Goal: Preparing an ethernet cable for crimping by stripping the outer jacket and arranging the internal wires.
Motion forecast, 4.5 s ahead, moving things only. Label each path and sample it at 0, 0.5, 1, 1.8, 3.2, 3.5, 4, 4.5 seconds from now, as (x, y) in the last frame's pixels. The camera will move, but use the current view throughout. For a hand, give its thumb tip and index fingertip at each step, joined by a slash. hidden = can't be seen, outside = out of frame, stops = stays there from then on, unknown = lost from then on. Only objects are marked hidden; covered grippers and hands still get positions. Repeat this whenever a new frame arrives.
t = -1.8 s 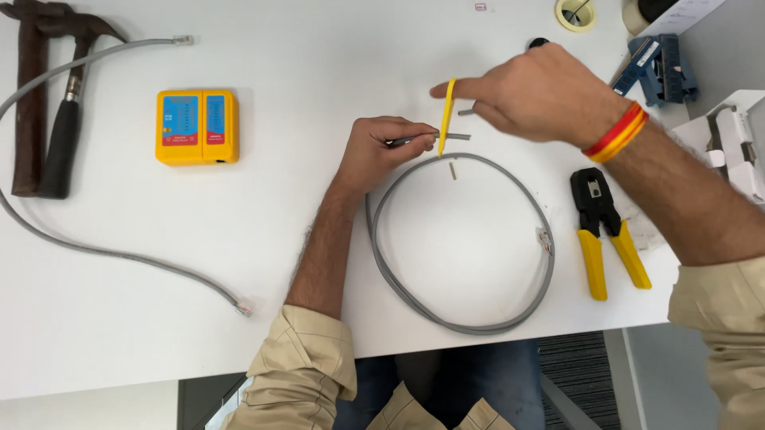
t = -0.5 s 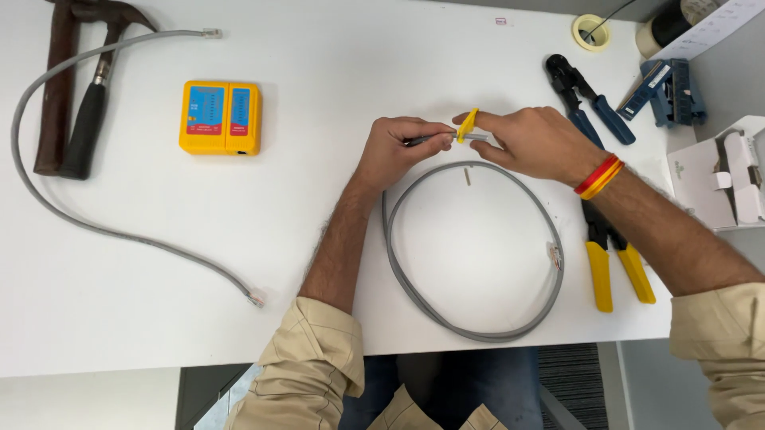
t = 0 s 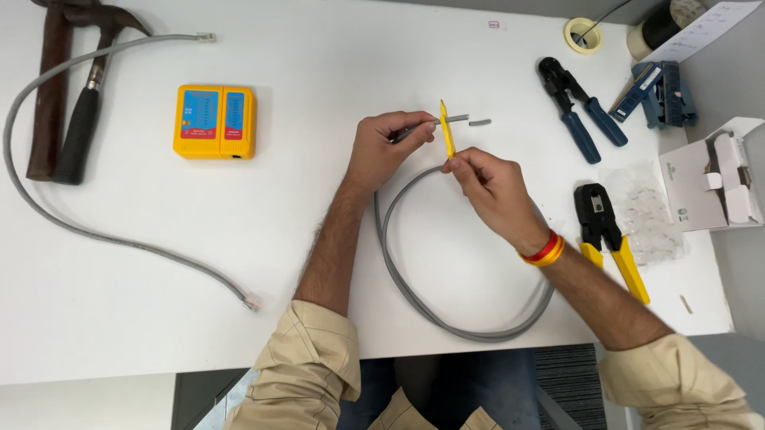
small yellow cable stripper: (447, 131) (448, 145) (453, 153) (456, 157) (455, 125) (460, 121) (448, 133) (451, 128)
left hand: (431, 131)/(434, 122) (438, 134)/(441, 126) (441, 139)/(446, 132) (441, 142)/(444, 134) (444, 145)/(447, 139) (447, 144)/(450, 136) (438, 133)/(441, 124) (437, 134)/(440, 127)
right hand: (449, 170)/(441, 176) (438, 186)/(447, 162) (457, 142)/(432, 166) (456, 135)/(455, 167) (481, 110)/(443, 98) (475, 113)/(439, 95) (461, 163)/(440, 153) (472, 133)/(437, 118)

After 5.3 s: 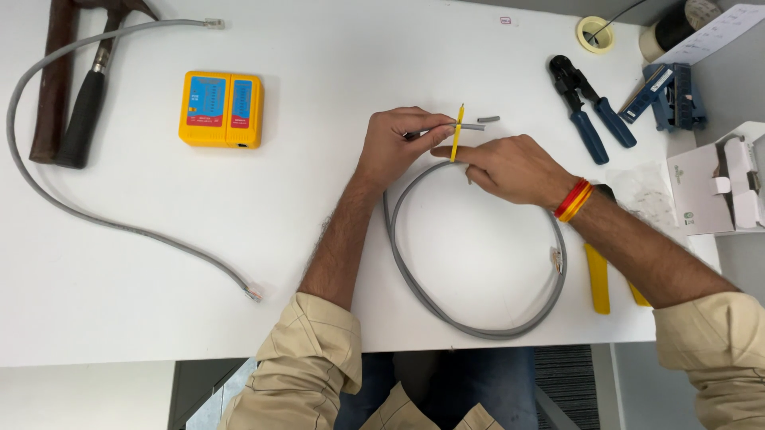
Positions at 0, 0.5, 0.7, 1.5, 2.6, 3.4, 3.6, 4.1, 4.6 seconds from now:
small yellow cable stripper: (457, 134) (463, 120) (463, 111) (455, 133) (447, 121) (447, 109) (447, 116) (466, 119) (508, 116)
left hand: (450, 130)/(452, 123) (449, 133)/(452, 126) (451, 134)/(454, 127) (447, 131)/(450, 122) (434, 117)/(436, 107) (437, 122)/(439, 112) (434, 120)/(436, 111) (429, 110)/(428, 103) (443, 146)/(441, 138)
right hand: (474, 166)/(444, 155) (489, 122)/(447, 100) (489, 108)/(451, 84) (474, 171)/(446, 162) (468, 158)/(442, 154) (454, 123)/(435, 108) (449, 140)/(445, 142) (468, 139)/(475, 168) (485, 149)/(494, 130)

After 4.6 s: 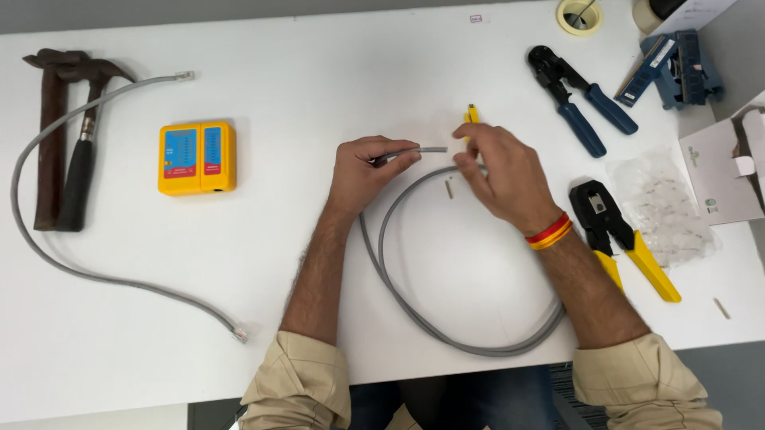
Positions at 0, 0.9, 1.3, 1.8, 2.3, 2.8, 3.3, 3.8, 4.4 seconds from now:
coiled grey ethernet cable: (382, 275) (381, 290) (383, 288) (382, 290) (381, 290) (380, 291) (381, 289) (383, 296) (380, 289)
small yellow cable stripper: (472, 116) (467, 138) stops
longer grey cable jacket piece: hidden hidden hidden hidden hidden hidden hidden (434, 166) (490, 137)
left hand: (415, 157)/(413, 148) (422, 171)/(424, 164) (422, 167)/(422, 161) (422, 173)/(423, 167) (427, 174)/(429, 170) (425, 173)/(428, 167) (425, 169)/(427, 164) (426, 166)/(429, 161) (420, 163)/(423, 157)
right hand: (456, 153)/(463, 132) (439, 173)/(437, 190) (435, 175)/(436, 162) (442, 163)/(446, 192) (434, 179)/(445, 178) (440, 165)/(450, 192) (433, 173)/(438, 166) (443, 169)/(443, 158) (486, 139)/(485, 128)

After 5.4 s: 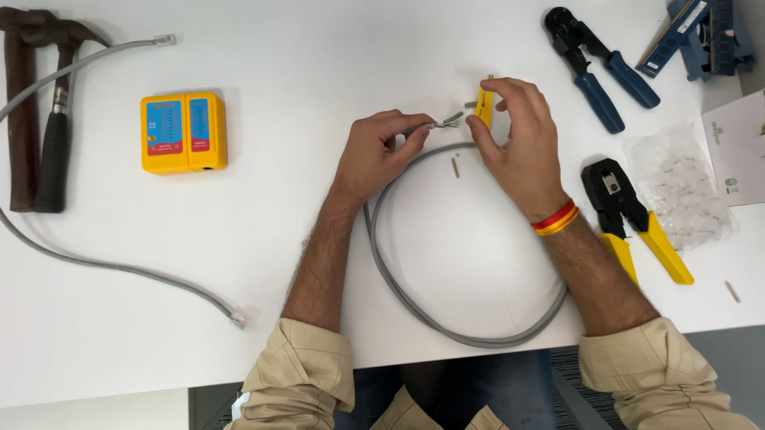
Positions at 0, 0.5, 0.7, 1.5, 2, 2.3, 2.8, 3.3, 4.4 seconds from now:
small beige stick scrap: (455, 167) (455, 167) (455, 167) (455, 167) (455, 167) (455, 167) (455, 167) (447, 177) (476, 11)
left hand: (427, 132)/(433, 121) (434, 141)/(440, 134) (436, 145)/(443, 137) (431, 137)/(438, 126) (440, 150)/(441, 142) (430, 137)/(432, 129) (414, 118)/(418, 113) (409, 111)/(414, 107) (407, 93)/(413, 87)
right hand: (468, 122)/(482, 87) (443, 144)/(449, 132) (449, 143)/(455, 137) (451, 136)/(457, 124) (459, 138)/(453, 135) (465, 131)/(459, 122) (460, 140)/(468, 130) (454, 179)/(458, 176) (460, 94)/(445, 90)

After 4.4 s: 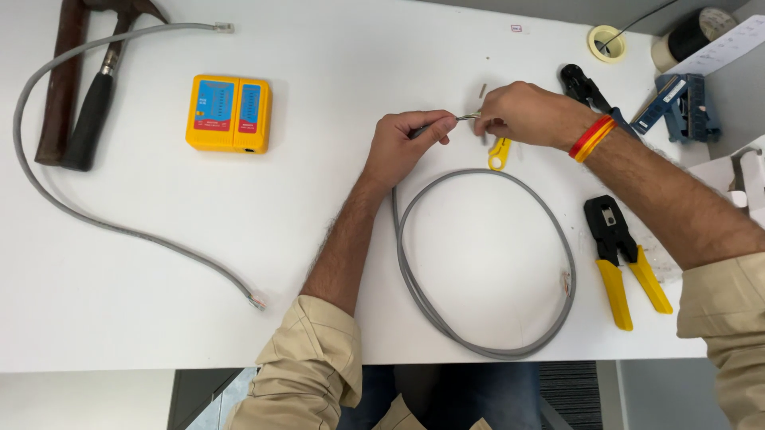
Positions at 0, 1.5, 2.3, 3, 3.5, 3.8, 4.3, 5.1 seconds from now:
left hand: (450, 123)/(454, 120) (466, 145)/(469, 142) (474, 150)/(476, 145) (478, 154)/(483, 145) (474, 154)/(477, 144) (474, 157)/(479, 148) (478, 164)/(483, 151) (471, 156)/(472, 146)
right hand: (490, 134)/(477, 129) (475, 152)/(481, 130) (486, 151)/(492, 146) (483, 154)/(491, 151) (487, 153)/(489, 141) (484, 158)/(482, 147) (481, 155)/(478, 151) (483, 155)/(487, 147)

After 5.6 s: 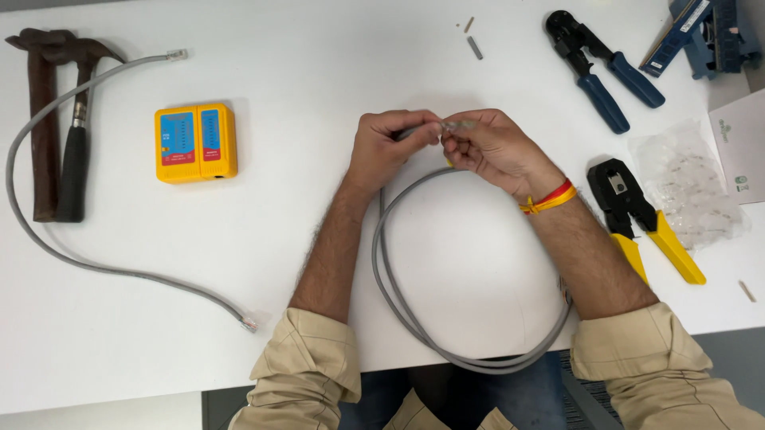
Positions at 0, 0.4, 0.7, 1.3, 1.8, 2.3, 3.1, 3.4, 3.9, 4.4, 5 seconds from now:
coiled grey ethernet cable: (387, 287) (387, 288) (388, 288) (382, 288) (371, 285) (348, 241) (358, 252) (371, 255) (377, 255) (378, 250) (376, 239)
small yellow cable stripper: (451, 164) (451, 164) (451, 164) (451, 164) (451, 164) (451, 164) (504, 118) (519, 116) (526, 115) stops
left hand: (433, 123)/(437, 116) (389, 88)/(396, 85) (402, 97)/(410, 96) (422, 116)/(436, 110) (408, 103)/(420, 107) (399, 41)/(411, 53) (377, 71)/(395, 72) (410, 89)/(423, 81) (429, 91)/(434, 86) stops
right hand: (446, 125)/(439, 135) (436, 148)/(431, 154) (472, 100)/(470, 80) (449, 115)/(452, 100) (491, 52)/(478, 17) (509, 22)/(498, 15) (482, 126)/(488, 114) (484, 105)/(489, 96) (441, 89)/(437, 81) stops

